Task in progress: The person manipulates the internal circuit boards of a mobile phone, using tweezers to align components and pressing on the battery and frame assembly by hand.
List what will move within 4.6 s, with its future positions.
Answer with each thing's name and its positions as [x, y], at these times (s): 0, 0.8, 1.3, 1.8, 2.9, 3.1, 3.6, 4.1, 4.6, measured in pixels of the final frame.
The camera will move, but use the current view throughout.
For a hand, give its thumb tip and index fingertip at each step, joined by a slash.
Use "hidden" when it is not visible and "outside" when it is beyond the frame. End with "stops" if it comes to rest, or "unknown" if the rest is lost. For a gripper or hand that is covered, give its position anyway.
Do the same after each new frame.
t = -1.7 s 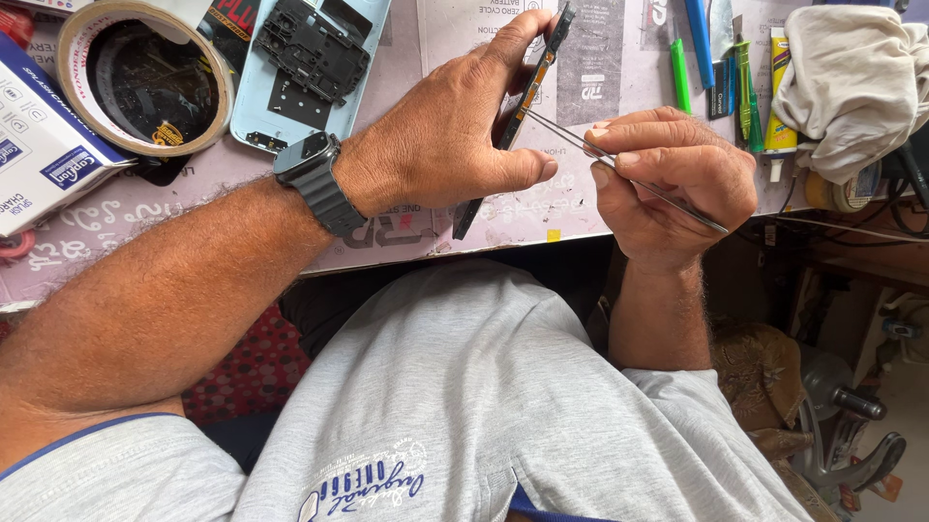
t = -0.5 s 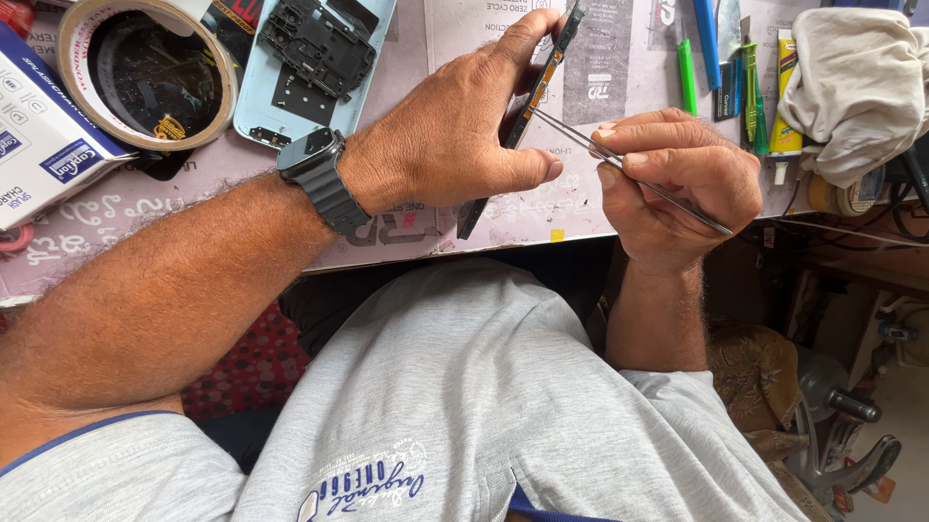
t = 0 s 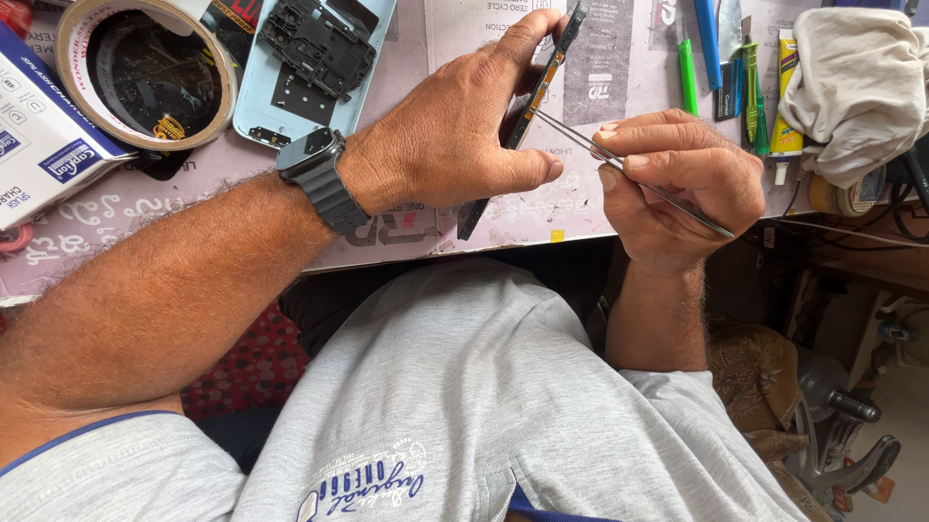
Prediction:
metal tweezers: [634, 174] [635, 174] [633, 172] [633, 171] [634, 167] [633, 167] [627, 169] [686, 185] [703, 158]
left hand: [548, 169]/[549, 7] [548, 168]/[548, 5] [546, 169]/[555, 12] [546, 170]/[554, 11] [545, 167]/[554, 9] [545, 169]/[556, 9] [543, 172]/[551, 9] [536, 177]/[551, 15] [575, 156]/outside
right hand: [597, 160]/[640, 167] [600, 158]/[642, 166] [603, 156]/[641, 163] [602, 156]/[639, 161] [600, 162]/[638, 153] [601, 161]/[639, 153] [603, 167]/[642, 153] [705, 197]/[701, 160] [658, 152]/[661, 129]

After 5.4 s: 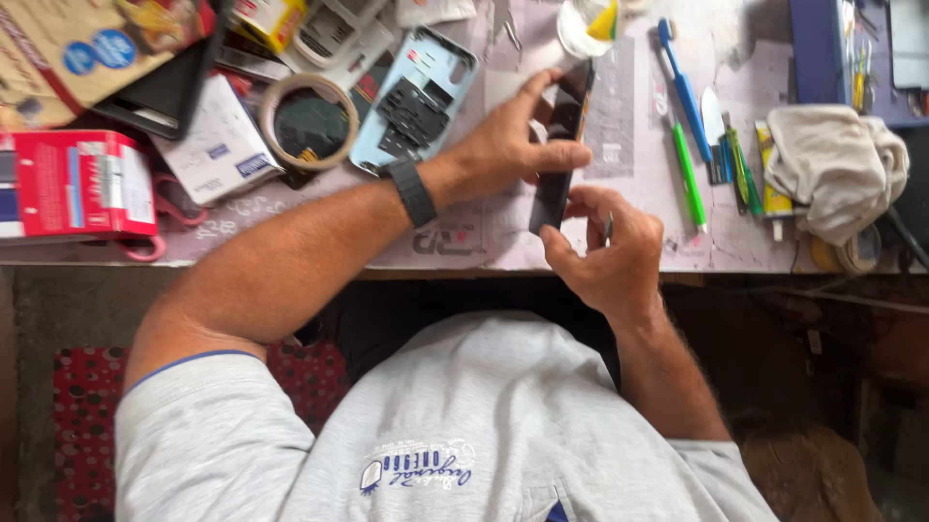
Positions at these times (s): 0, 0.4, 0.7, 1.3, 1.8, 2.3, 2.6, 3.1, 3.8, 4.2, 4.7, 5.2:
opened black smartphone: [560, 145] [564, 140] [564, 135] [553, 142] [550, 130] [550, 120] [551, 117] [550, 117] [549, 117] [550, 116] [547, 115] [525, 110]
metal tweezers: [607, 229] [611, 231] [602, 233] [693, 136] [657, 140] [655, 130] [654, 129] [651, 133] [648, 133] [646, 135] [660, 149] [648, 109]
left hand: [581, 151]/[559, 65] [584, 151]/[579, 80] [582, 128]/[581, 83] [571, 97]/[578, 106] [566, 79]/[573, 99] [563, 65]/[577, 86] [563, 65]/[577, 85] [562, 65]/[576, 86] [562, 65]/[575, 86] [563, 66]/[575, 87] [564, 56]/[568, 78] [555, 72]/[571, 71]
right hand: [549, 228]/[566, 195] [557, 224]/[575, 192] [545, 226]/[568, 190] [761, 136]/[709, 134] [640, 154]/[665, 138] [631, 144]/[658, 131] [630, 142]/[657, 130] [629, 144]/[655, 132] [627, 146]/[654, 132] [625, 144]/[652, 134] [662, 136]/[695, 87] [576, 155]/[619, 115]

